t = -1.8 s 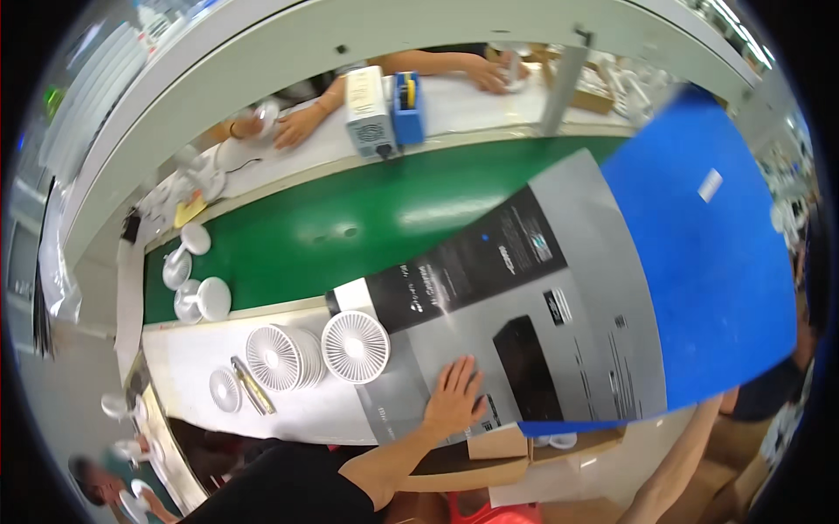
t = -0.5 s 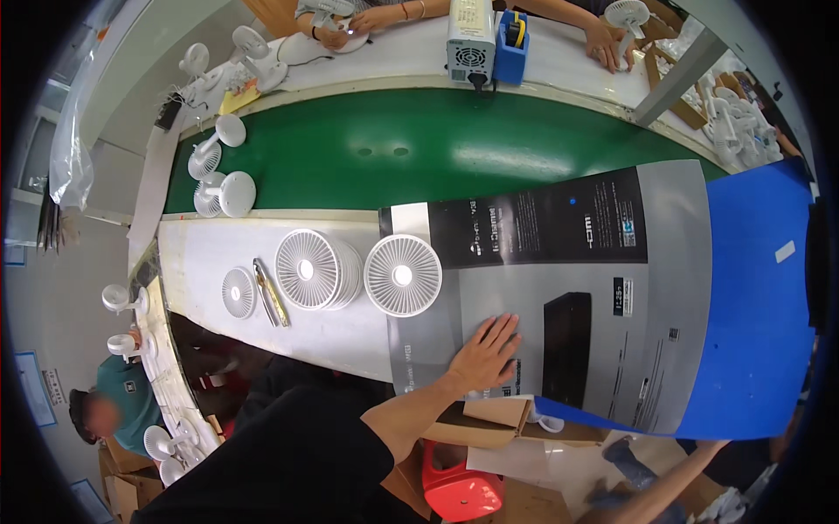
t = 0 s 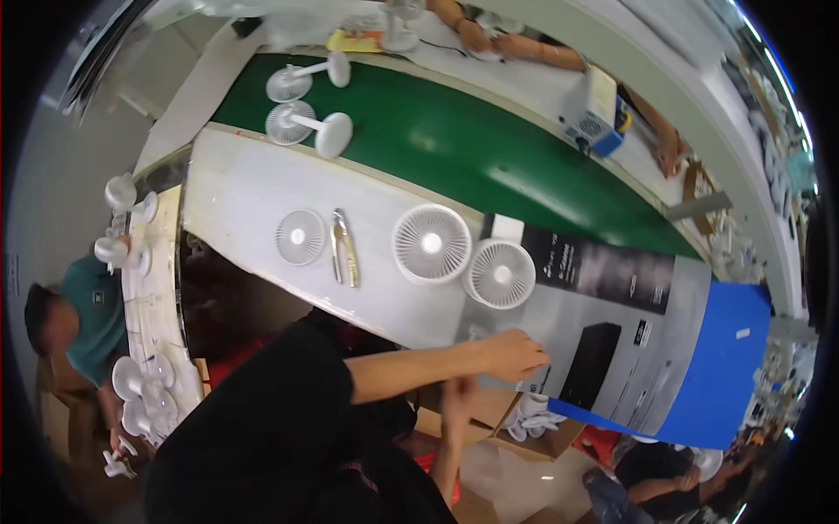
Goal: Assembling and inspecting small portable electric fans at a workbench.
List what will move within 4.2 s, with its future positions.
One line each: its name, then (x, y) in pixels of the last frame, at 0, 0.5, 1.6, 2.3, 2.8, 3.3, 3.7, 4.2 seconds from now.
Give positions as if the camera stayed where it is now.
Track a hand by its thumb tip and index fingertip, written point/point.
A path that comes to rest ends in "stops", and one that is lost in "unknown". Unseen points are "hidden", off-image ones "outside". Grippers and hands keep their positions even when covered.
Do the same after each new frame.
white desk fan: (308, 127) (318, 122) (270, 207) (303, 205) (296, 209) (299, 226) (287, 219) (290, 218)
yellow-handled pliers: (343, 246) (343, 246) (348, 240) (312, 269) (329, 258) (257, 281) (243, 281) (253, 284)
left hand: (525, 361)/(529, 355) (292, 137)/(295, 127) (245, 188)/(248, 191) (270, 210)/(274, 191) (247, 238)/(254, 220) (238, 241)/(247, 239) (221, 241)/(236, 230) (225, 245)/(240, 242)
right hand: (452, 381)/(453, 381) (366, 328)/(379, 318) (331, 258)/(351, 251) (299, 270)/(300, 274) (308, 285)/(315, 283) (247, 303)/(245, 292) (235, 311)/(230, 295) (245, 307)/(243, 279)

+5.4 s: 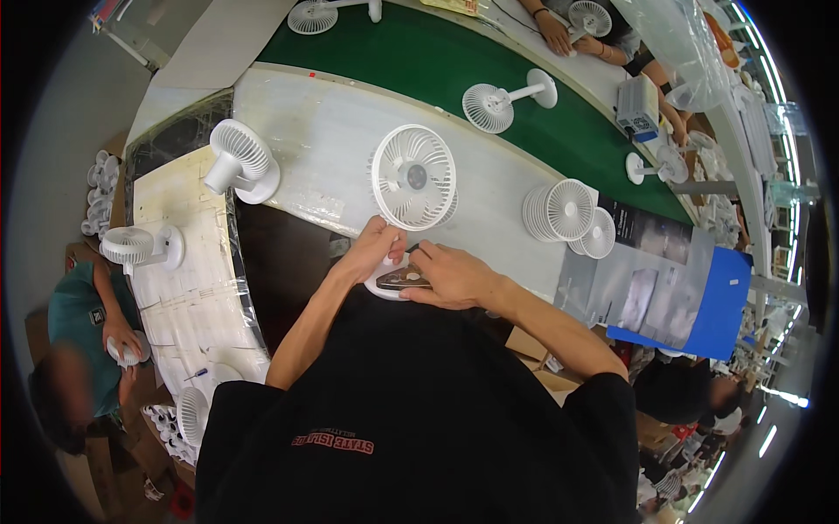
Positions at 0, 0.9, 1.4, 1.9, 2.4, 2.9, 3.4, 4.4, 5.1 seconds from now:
white desk fan: (410, 199) (345, 193) (376, 195) (403, 185) (465, 105) hidden hidden hidden hidden
white desk fan: (328, 12) (328, 12) (328, 12) (328, 12) (328, 12) (323, 19) (319, 25) (382, 119) (382, 119)
white desk fan with front grille: (241, 161) (241, 161) (241, 161) (241, 161) (241, 161) (241, 161) (241, 161) (245, 138) (581, 337)
yellow-handled pliers: (405, 279) (466, 215) (501, 203) (499, 218) stops
left hand: (401, 232)/(400, 243) (365, 216)/(364, 218) (388, 213)/(394, 210) (410, 203)/(414, 195) (470, 141)/(471, 129) (272, 9)/outside (367, 26)/(368, 24) (256, 130)/(258, 111) (586, 338)/(613, 351)
right hand: (407, 291)/(418, 266) (468, 231)/(471, 214) (497, 221)/(515, 202) (472, 223)/(471, 206) (494, 89)/(477, 91) outside (573, 67)/(567, 62) (504, 282)/(510, 258) (578, 349)/(598, 336)

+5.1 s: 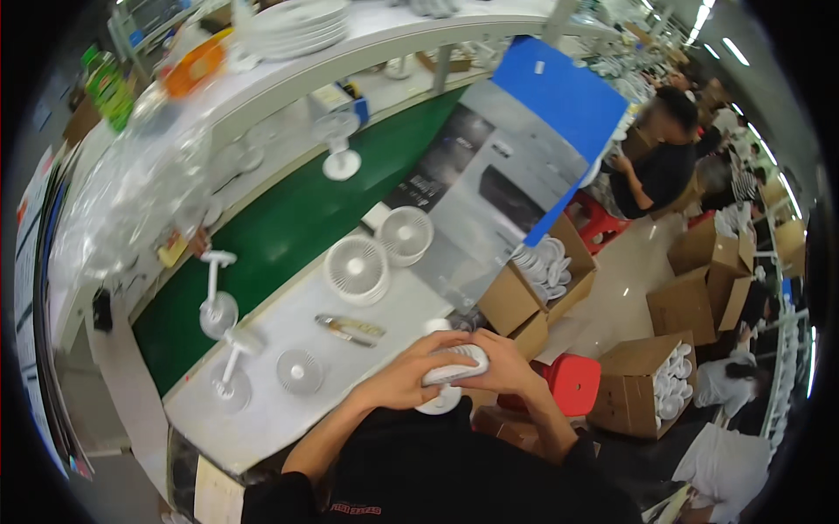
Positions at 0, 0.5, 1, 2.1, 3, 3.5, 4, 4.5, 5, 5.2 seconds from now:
white desk fan: (218, 299) (218, 299) (218, 299) (218, 299) (193, 330) (182, 371) (231, 460) (256, 430) (253, 428) (252, 422)
white desk fan with front grille: (450, 371) (601, 225) hidden hidden hidden hidden hidden hidden hidden hidden
left hand: (436, 386)/(471, 364) (467, 247)/(459, 237) (473, 250)/(461, 241) (466, 255)/(458, 247) (184, 342)/(176, 331) (161, 360)/(163, 367) (202, 437)/(211, 447) (221, 428)/(226, 425) (251, 446)/(228, 441) (246, 437)/(221, 434)
right hand: (458, 381)/(465, 349) (604, 228)/(616, 230) (618, 164)/(616, 164) (553, 272)/(554, 273) (382, 398)/(386, 377) (341, 412)/(340, 396) (311, 406)/(298, 372) (316, 406)/(285, 372) stops

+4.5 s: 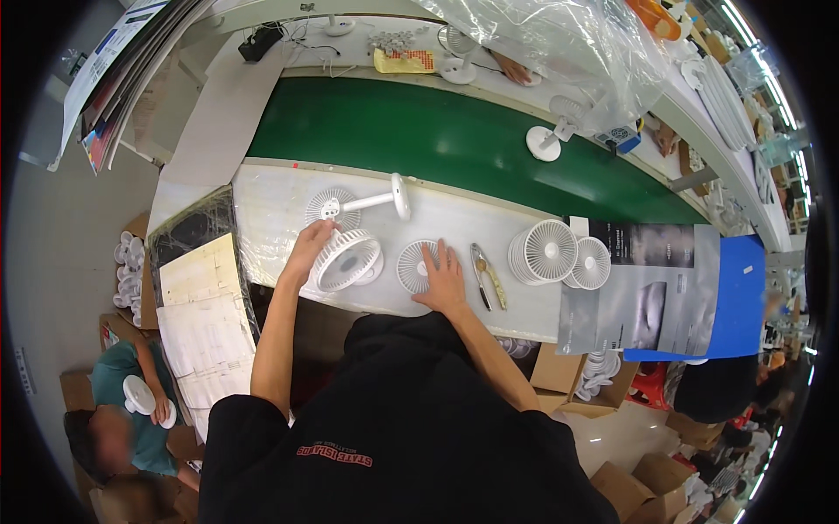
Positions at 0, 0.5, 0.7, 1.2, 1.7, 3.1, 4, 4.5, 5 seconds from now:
white desk fan: (347, 261) (357, 260) (358, 254) (364, 261) (400, 284) (443, 303) (470, 289) (466, 309) (396, 285)
round white fan grille: (422, 266) (422, 266) (427, 265) (445, 247) (399, 269) (479, 266) (479, 293) (473, 312) (389, 275)
left hand: (328, 231)/(333, 232) (353, 277)/(335, 251) (357, 265)/(334, 239) (354, 248)/(330, 212) (363, 232)/(388, 224) (504, 323)/(467, 198) (463, 327)/(482, 263) (462, 321)/(502, 257) (369, 281)/(395, 221)
right hand: (417, 294)/(427, 247) (415, 289)/(431, 245) (415, 290)/(431, 246) (420, 284)/(448, 228) (396, 315)/(391, 243) (499, 377)/(506, 217) (516, 263)/(486, 256) (520, 256)/(486, 273) (378, 336)/(376, 251)

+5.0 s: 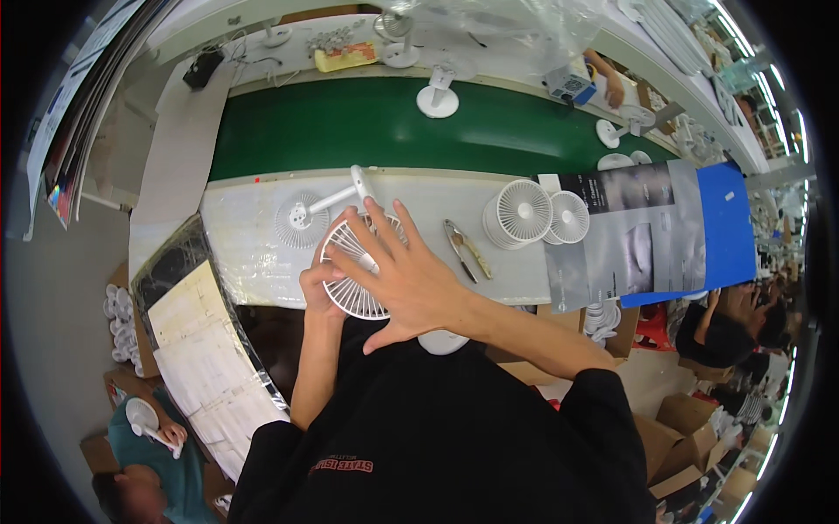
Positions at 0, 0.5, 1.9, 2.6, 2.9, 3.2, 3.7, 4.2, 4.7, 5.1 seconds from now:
white desk fan: (316, 210) (316, 210) (316, 210) (326, 234) (334, 232) (315, 258) (285, 266) (297, 265) (376, 278) (389, 281)
white desk fan: (375, 275) (368, 285) (170, 356) stops
round white fan grille: (366, 266) (360, 281) (160, 354) stops
round white fan grille: (524, 210) (524, 210) (447, 224) (434, 269) (411, 269) (403, 265) (400, 263) (393, 246) (377, 260) (410, 254)
left hand: (347, 276)/(363, 211) (328, 281)/(341, 235) (261, 252)/(253, 217) (322, 232)/(315, 222) (326, 222)/(319, 227) (295, 247)/(294, 254) (260, 267)/(255, 247) (285, 262)/(258, 233) (347, 245)/(349, 197) (408, 328)/(375, 198)
right hand: (366, 330)/(347, 244) (339, 326)/(333, 255) (489, 226)/(491, 220) (465, 262)/(465, 260) (426, 264)/(432, 253) (403, 281)/(421, 243) (391, 292)/(410, 242) (383, 288)/(407, 219) (381, 311)/(369, 213) (402, 317)/(411, 195)

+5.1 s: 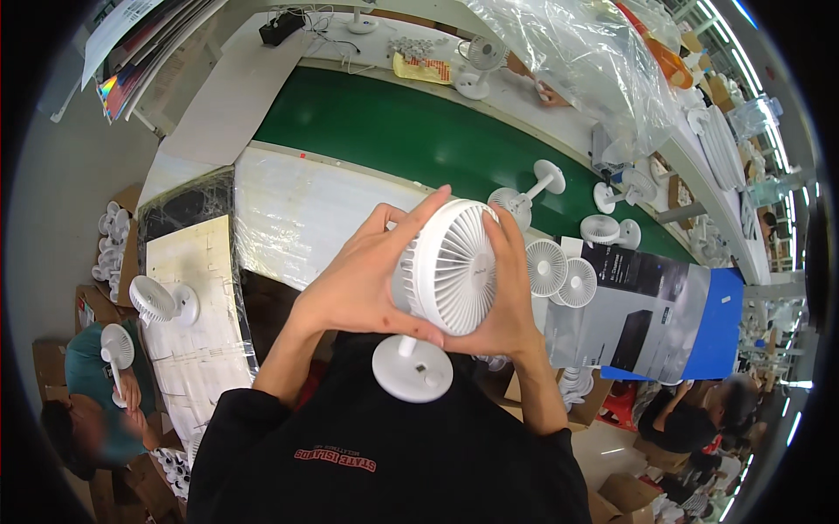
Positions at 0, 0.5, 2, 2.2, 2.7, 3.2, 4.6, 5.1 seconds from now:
white desk fan: (435, 286) (487, 304) (494, 279) (486, 274) (483, 285) (462, 283) (285, 239) (179, 370)
round white fan grille: (461, 267) (535, 270) (534, 267) (513, 262) (490, 289) (469, 282) (271, 231) (171, 363)
round white fan grille: (545, 267) (545, 267) (545, 267) (545, 267) (545, 267) (545, 267) (545, 262) (466, 238)
left hand: (444, 332)/(446, 209) (521, 345)/(495, 194) (524, 326)/(536, 199) (515, 308)/(537, 190) (471, 309)/(498, 254) (460, 292)/(503, 237) (281, 260)/(264, 207) (164, 361)/(144, 343)
right hand: (432, 322)/(482, 216) (491, 383)/(523, 219) (465, 338)/(537, 211) (469, 321)/(543, 205) (529, 270)/(498, 271) (502, 250)/(489, 250) (524, 281)/(535, 267) (495, 248)/(501, 242)

